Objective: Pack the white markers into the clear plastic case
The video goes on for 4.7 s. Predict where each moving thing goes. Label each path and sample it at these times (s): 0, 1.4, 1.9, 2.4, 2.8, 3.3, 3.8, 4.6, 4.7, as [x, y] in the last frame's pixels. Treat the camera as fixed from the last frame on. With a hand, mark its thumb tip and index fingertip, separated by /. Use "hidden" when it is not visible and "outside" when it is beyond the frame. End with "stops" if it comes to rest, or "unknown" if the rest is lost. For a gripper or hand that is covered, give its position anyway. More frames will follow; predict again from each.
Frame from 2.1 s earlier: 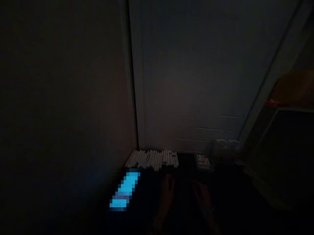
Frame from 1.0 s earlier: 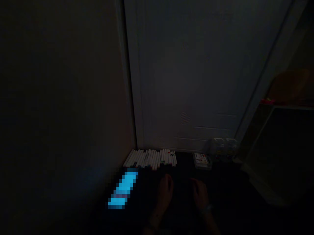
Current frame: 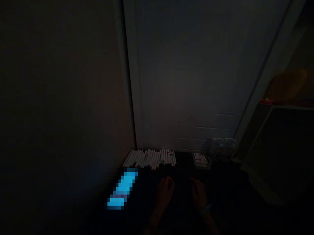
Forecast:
clear plastic case with label: [200, 160] [200, 160] [199, 158] [201, 166] [188, 167] [185, 169] [184, 170] stops
right hand: [193, 184]/[188, 179] [193, 163]/[206, 159] [195, 164]/[204, 159] [195, 175]/[211, 173] [188, 181]/[200, 173] [197, 182]/[194, 179] [196, 182]/[193, 178] [195, 179]/[192, 183] [195, 180]/[193, 183]

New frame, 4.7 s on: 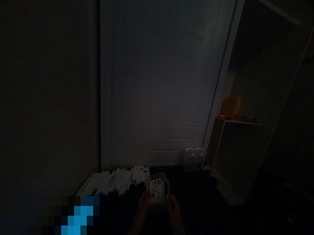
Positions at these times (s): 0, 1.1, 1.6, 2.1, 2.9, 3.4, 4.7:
clear plastic case with label: [158, 191] [163, 204] [164, 206] [163, 205] [164, 204] [163, 202] [160, 195]
left hand: [149, 189]/[152, 190] [156, 196]/[160, 195] [157, 198]/[160, 195] [158, 198]/[159, 193] [157, 197]/[159, 193] [154, 194]/[156, 192] [150, 192]/[152, 190]
right hand: [169, 198]/[167, 203] [180, 197]/[173, 196] unknown

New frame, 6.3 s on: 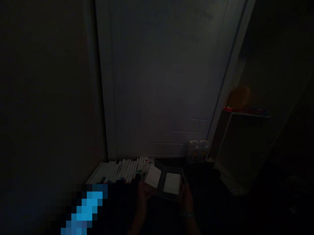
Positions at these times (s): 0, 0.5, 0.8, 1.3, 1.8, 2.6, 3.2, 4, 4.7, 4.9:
clear plastic case with label: [163, 181] [160, 190] [163, 196] [165, 198] [165, 199] [166, 196] [166, 195] [167, 195] [167, 198] [167, 198]
left hand: [144, 179]/[146, 175] [135, 191]/[131, 185] [140, 198]/[140, 187] [142, 196]/[145, 187] [163, 206]/[162, 187] [163, 204]/[158, 182] [162, 196]/[159, 182] [163, 197]/[160, 183] [153, 199]/[154, 184] [145, 198]/[145, 184]

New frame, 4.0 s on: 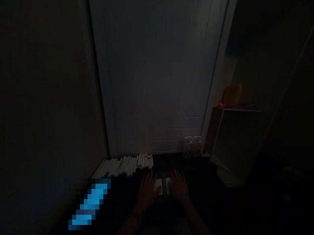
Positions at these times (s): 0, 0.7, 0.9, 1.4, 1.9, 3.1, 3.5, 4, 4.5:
left hand: [160, 187]/[158, 176] [151, 189]/[151, 177] [143, 189]/[143, 177] [141, 192]/[145, 182] [140, 191]/[142, 182] [141, 192]/[142, 183] stops
right hand: [169, 183]/[171, 173] [177, 180]/[174, 174] [184, 179]/[182, 174] [185, 182]/[182, 178] [187, 183]/[183, 178] [186, 183]/[183, 179] [185, 184]/[184, 181] [188, 183]/[187, 180] [157, 163]/[157, 160]

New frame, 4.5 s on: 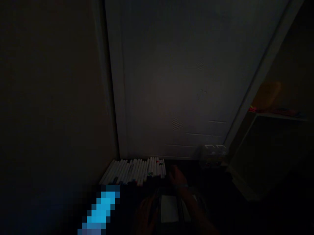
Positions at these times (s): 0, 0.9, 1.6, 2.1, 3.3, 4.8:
white marker: [164, 167] [170, 172] [161, 196] [164, 195] [163, 203] [164, 207]
left hand: [155, 211]/[155, 197] [155, 208]/[156, 195] [161, 189]/[159, 177] [164, 182]/[164, 173] [157, 201]/[162, 191] [159, 204]/[164, 193]
right hand: [172, 173]/[172, 168] [173, 180]/[172, 176] [169, 214]/[167, 199] [170, 218]/[167, 206] [165, 225]/[162, 216] [166, 229]/[164, 220]

